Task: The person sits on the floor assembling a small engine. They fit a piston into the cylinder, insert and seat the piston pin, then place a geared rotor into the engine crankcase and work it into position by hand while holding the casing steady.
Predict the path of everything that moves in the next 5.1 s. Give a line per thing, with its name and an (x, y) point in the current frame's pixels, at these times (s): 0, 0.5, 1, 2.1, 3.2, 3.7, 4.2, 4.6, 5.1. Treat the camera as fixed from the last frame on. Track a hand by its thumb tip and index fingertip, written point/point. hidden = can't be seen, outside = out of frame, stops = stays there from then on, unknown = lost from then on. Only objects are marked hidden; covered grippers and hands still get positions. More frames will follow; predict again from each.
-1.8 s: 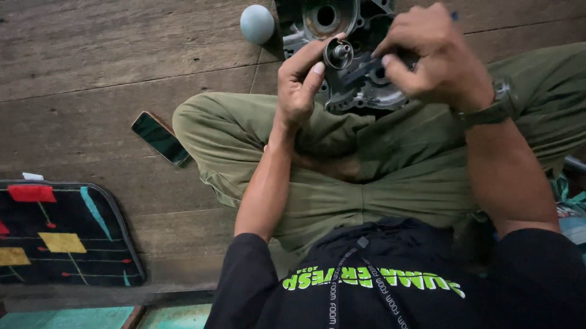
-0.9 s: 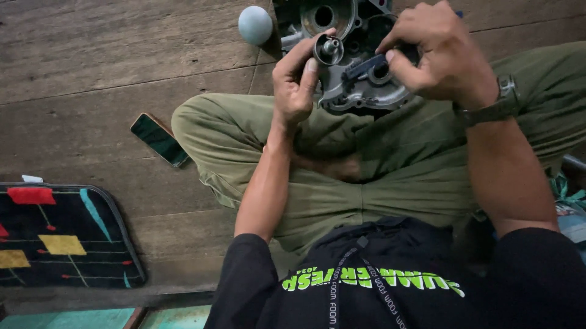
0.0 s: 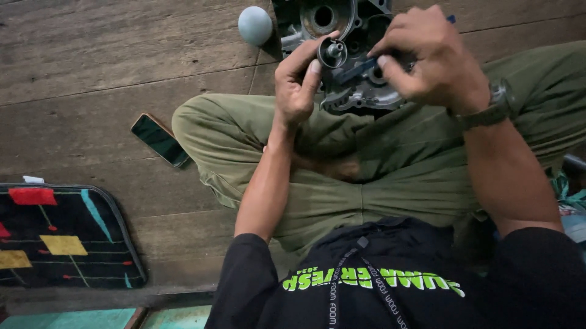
metal sector gear with shaft: (336, 69) (336, 68) (337, 68) (341, 72) (345, 70) (341, 71) (344, 74) (342, 77) (341, 81)
dark blue toothbrush: (373, 63) (361, 72) (358, 74) (362, 62) (365, 62) (373, 58) (367, 62) (363, 68) (363, 76)
left hand: (318, 62)/(332, 37) (318, 61)/(330, 37) (321, 60)/(333, 38) (324, 62)/(340, 41) (325, 69)/(339, 43) (322, 69)/(342, 42) (321, 73)/(344, 43) (323, 72)/(348, 44) (322, 74)/(347, 48)
right hand: (384, 62)/(383, 59) (376, 73)/(373, 65) (374, 75)/(370, 67) (373, 71)/(370, 62) (381, 64)/(378, 56) (383, 62)/(381, 55) (379, 67)/(380, 60) (376, 69)/(378, 62) (377, 77)/(377, 67)

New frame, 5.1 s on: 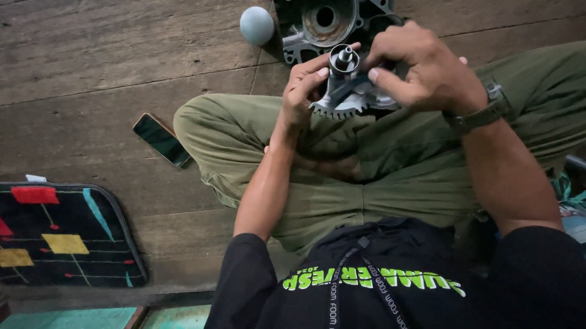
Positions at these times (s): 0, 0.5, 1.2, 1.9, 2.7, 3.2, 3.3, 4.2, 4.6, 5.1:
metal sector gear with shaft: (342, 81) (338, 85) (330, 88) (332, 90) (329, 90) (326, 88) (323, 90) (313, 92) stops
dark blue toothbrush: (363, 76) (365, 72) (367, 86) (360, 76) (363, 92) (356, 76) (360, 91) (353, 86) (351, 77) (355, 72)
left hand: (323, 74)/(348, 48) (320, 78)/(350, 52) (314, 73)/(349, 59) (318, 76)/(352, 58) (314, 76)/(351, 57) (310, 76)/(345, 58) (311, 74)/(348, 60) (297, 75)/(338, 63) (295, 75)/(335, 63) (300, 82)/(336, 64)
right hand: (378, 77)/(377, 67) (379, 73)/(374, 67) (383, 86)/(374, 77) (372, 79)/(367, 70) (379, 93)/(370, 82) (368, 78)/(363, 68) (374, 91)/(367, 81) (364, 88)/(357, 79) (361, 79)/(354, 68) (367, 73)/(360, 64)

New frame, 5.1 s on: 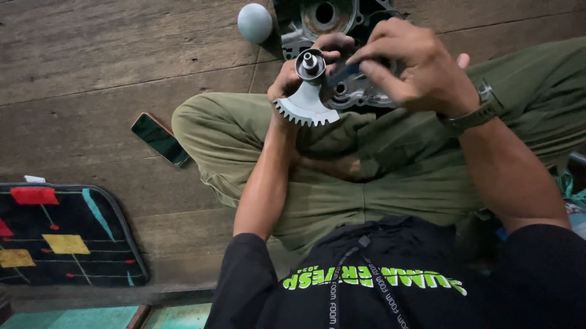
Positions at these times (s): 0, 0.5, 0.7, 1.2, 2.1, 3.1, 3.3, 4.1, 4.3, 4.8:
metal sector gear with shaft: (308, 87) (302, 86) (299, 86) (303, 85) (322, 82) (330, 80) (329, 79) (331, 75) stops
dark blue toothbrush: (354, 68) (344, 86) (350, 68) (346, 81) (355, 67) (352, 79) (349, 87) (351, 79) (354, 68) (353, 70)
left hand: (298, 78)/(335, 59) (295, 72)/(333, 57) (293, 71)/(331, 57) (289, 68)/(328, 57) (305, 67)/(346, 53) (311, 69)/(349, 51) (310, 68)/(347, 52) (309, 67)/(342, 48) stops
right hand: (367, 68)/(359, 59) (357, 88)/(351, 80) (363, 68)/(357, 61) (358, 85)/(352, 73) (362, 75)/(368, 63) (356, 83)/(362, 75) (356, 92)/(361, 77) (359, 81)/(356, 69) (361, 74)/(357, 57) (362, 76)/(363, 62)

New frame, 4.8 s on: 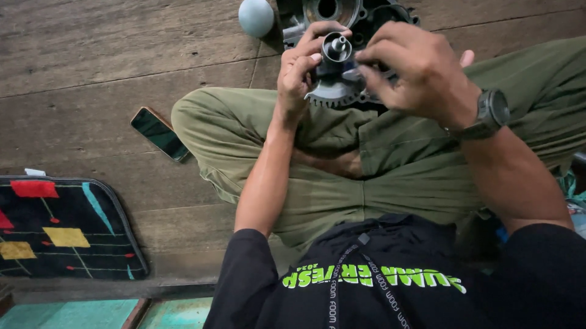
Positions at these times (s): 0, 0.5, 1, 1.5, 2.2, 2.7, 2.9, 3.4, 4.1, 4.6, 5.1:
metal sector gear with shaft: (335, 69) (336, 71) (335, 69) (332, 67) (329, 60) (331, 51) (331, 54) (334, 55) (338, 62) (338, 67) (337, 68)
dark blue toothbrush: (356, 65) (355, 70) (353, 85) (356, 80) (356, 78) (364, 63) (364, 65) (374, 54) (380, 52) (372, 60) (358, 81)
left hand: (312, 61)/(345, 42) (313, 59)/(345, 42) (311, 58)/(342, 35) (310, 56)/(339, 32) (305, 56)/(327, 28) (315, 57)/(327, 28) (314, 59)/(327, 33) (326, 60)/(329, 35) (331, 62)/(337, 38) (331, 68)/(337, 43) (320, 68)/(339, 48)
right hand: (366, 72)/(366, 57) (360, 74)/(363, 63) (367, 91)/(365, 76) (365, 83)/(364, 70) (364, 83)/(363, 68) (372, 64)/(372, 51) (373, 65)/(371, 53) (387, 56)/(388, 48) (391, 56)/(386, 51) (389, 62)/(387, 54) (372, 84)/(366, 78)

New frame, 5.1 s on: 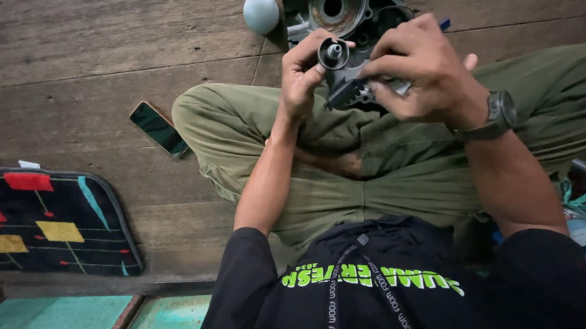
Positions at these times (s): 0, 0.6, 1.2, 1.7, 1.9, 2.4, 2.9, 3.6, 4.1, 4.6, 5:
dark blue toothbrush: (363, 81) (388, 56) (366, 84) (378, 76) (381, 70) (367, 85) (372, 77) (371, 73) (363, 82) (369, 71) (365, 74)
right hand: (376, 85)/(371, 78) (399, 56)/(397, 50) (377, 89)/(369, 80) (390, 81)/(384, 71) (400, 73)/(394, 62) (383, 90)/(373, 81) (392, 82)/(382, 72) (391, 77)/(382, 69) (375, 86)/(366, 75) (386, 75)/(377, 67) (380, 81)/(371, 72)

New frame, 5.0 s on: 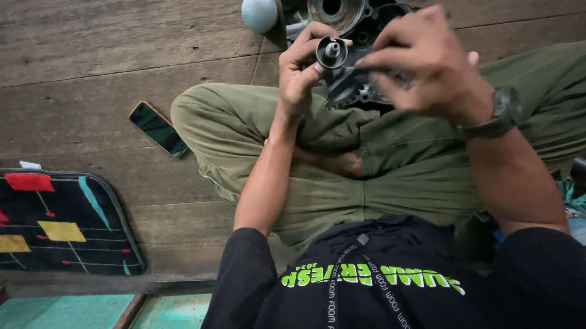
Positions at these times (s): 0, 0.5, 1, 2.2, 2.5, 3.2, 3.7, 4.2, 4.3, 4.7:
metal sector gear with shaft: (339, 69) (336, 70) (339, 74) (336, 71) (338, 71) (329, 66) (334, 62) (335, 64) (335, 64) (325, 32)
dark blue toothbrush: (362, 72) (370, 58) (358, 75) (374, 59) (357, 79) (369, 63) (360, 67) (360, 62) (379, 38) (401, 6)
left hand: (323, 67)/(344, 45) (318, 68)/(345, 45) (323, 70)/(350, 50) (321, 63)/(345, 47) (325, 64)/(348, 46) (315, 60)/(348, 33) (321, 56)/(349, 28) (323, 57)/(351, 34) (322, 57)/(350, 29) (309, 34)/(324, 15)
right hand: (377, 79)/(368, 70) (384, 65)/(374, 57) (371, 80)/(360, 69) (387, 65)/(379, 57) (370, 84)/(361, 73) (382, 66)/(378, 58) (376, 75)/(368, 63) (374, 69)/(368, 60) (396, 45)/(390, 38) (432, 15)/(422, 3)

